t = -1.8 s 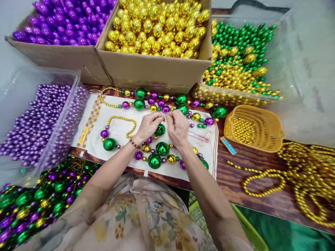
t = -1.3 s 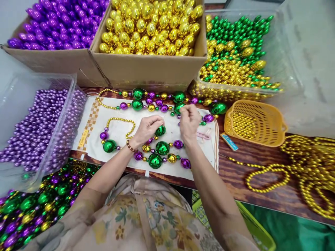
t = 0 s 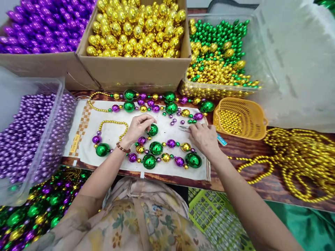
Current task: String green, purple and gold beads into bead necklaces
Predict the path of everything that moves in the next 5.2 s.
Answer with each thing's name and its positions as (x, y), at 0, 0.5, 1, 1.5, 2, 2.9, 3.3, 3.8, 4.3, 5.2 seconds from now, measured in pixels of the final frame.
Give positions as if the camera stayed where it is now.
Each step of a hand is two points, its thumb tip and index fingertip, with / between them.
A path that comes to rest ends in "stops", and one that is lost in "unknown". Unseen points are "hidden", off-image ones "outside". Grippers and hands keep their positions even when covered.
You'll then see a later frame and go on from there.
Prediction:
pink thread snips: (186, 130) (167, 123) (157, 124) (163, 124) (199, 136) (188, 135) stops
blue lighter: (221, 140) (221, 140) (221, 140) (221, 140) (221, 140) (208, 134) (165, 122) (162, 121) (156, 123) (157, 123)
left hand: (155, 119)/(155, 124) (151, 115)/(151, 118) (154, 119)/(155, 122) (155, 120)/(158, 122) (155, 120)/(155, 122) (155, 120)/(155, 122) (152, 120)/(154, 122) (150, 119)/(152, 121) (150, 120)/(151, 124) (152, 120)/(151, 125)
right hand: (193, 131)/(191, 130) (170, 126)/(165, 126) (159, 124)/(158, 129) (164, 124)/(161, 128) (197, 136)/(195, 135) (203, 136)/(202, 132) (161, 125)/(159, 125) (160, 123)/(156, 124) (156, 114)/(157, 129) (156, 114)/(156, 128)

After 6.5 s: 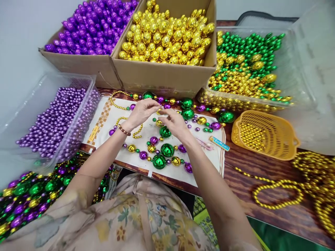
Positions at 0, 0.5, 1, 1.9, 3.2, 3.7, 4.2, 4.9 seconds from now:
green, purple and gold bead necklace: (163, 150) (162, 149) (159, 148) (154, 148) (129, 151) (137, 151) (145, 151) (152, 150)
left hand: (159, 108)/(160, 110) (131, 111)/(134, 110) (119, 128)/(117, 130) (104, 125)/(102, 123) unknown
right hand: (159, 118)/(157, 115) (158, 115)/(157, 117) (153, 120)/(153, 122) (130, 119)/(130, 122) (114, 88)/(118, 93) (111, 100)/(120, 104) (135, 115)/(138, 117) (143, 121)/(142, 117)

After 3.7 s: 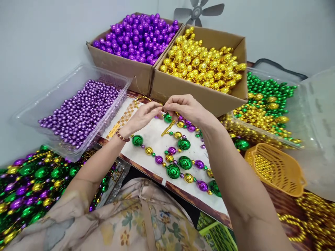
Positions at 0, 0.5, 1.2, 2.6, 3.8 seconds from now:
left hand: (160, 107)/(161, 111) (150, 99)/(146, 102) (144, 103)/(142, 105) (140, 122)/(140, 122) (150, 108)/(149, 109)
right hand: (163, 107)/(168, 112) (167, 123)/(167, 126) (166, 129)/(165, 126) (156, 120)/(155, 124) (222, 173)/(220, 169)

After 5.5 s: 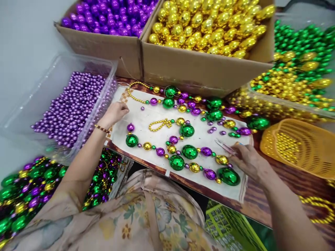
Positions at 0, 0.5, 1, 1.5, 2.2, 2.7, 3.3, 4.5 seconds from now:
green, purple and gold bead necklace: (181, 149) (179, 148) (179, 148) (173, 148) (171, 147) (172, 148) (173, 148) (181, 148)
pink thread snips: (227, 149) (227, 145) (242, 140) (147, 115) (138, 110) (140, 109) (140, 110) hidden
small purple bead: (142, 109) (142, 109) (142, 109) (142, 109) (142, 110) (142, 109) (142, 109) (220, 130)
left hand: (126, 111)/(127, 113) (127, 107)/(127, 113) (130, 115)/(129, 115) (128, 115)/(128, 117) (126, 117)/(128, 116) (126, 116)/(128, 115) (126, 116)/(128, 115) (154, 108)/(155, 107)
right hand: (225, 153)/(226, 147) (229, 150)/(231, 149) (237, 143)/(237, 143) (151, 117)/(150, 114) (141, 112)/(142, 112) (144, 113)/(144, 111) (144, 112)/(144, 110) (218, 134)/(218, 132)

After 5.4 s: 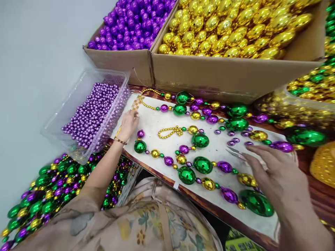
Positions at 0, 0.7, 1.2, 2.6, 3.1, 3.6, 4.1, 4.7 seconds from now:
green, purple and gold bead necklace: (191, 160) (185, 158) (192, 159) (203, 164) (191, 157) (183, 156) stops
small green bead: hidden hidden hidden hidden (153, 112) (144, 117) (144, 118) (147, 120)
left hand: (139, 118)/(141, 115) (134, 118)/(134, 119) (163, 127)/(160, 130) (231, 129)/(231, 131) (152, 111)/(156, 109) (143, 114)/(144, 116) (144, 115)/(144, 118) (146, 118)/(147, 116)
right hand: (246, 155)/(236, 144) (179, 142)/(174, 140) (167, 121)/(167, 120) (170, 140)/(168, 144) (162, 131)/(161, 134) (147, 128)/(147, 132) stops

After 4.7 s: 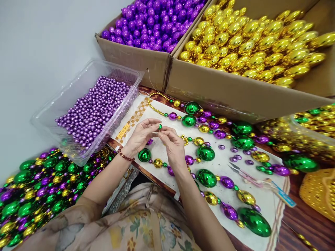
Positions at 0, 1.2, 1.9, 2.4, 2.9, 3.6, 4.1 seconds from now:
green, purple and gold bead necklace: (196, 172) (196, 171) (190, 174) (192, 172) (186, 170) (190, 173) (188, 172)
small green bead: (160, 127) (154, 127) (151, 135) (145, 135) (137, 135) hidden hidden
left hand: (161, 125)/(159, 122) (153, 120)/(153, 124) (159, 122)/(159, 122) (151, 121)/(150, 123) (143, 117)/(143, 119) (158, 122)/(158, 124) (153, 121)/(152, 124)
right hand: (159, 133)/(158, 136) (157, 130)/(157, 131) (163, 108)/(163, 112) (173, 122)/(172, 124) (175, 124)/(173, 125) (154, 114)/(155, 118) (151, 121)/(153, 123)

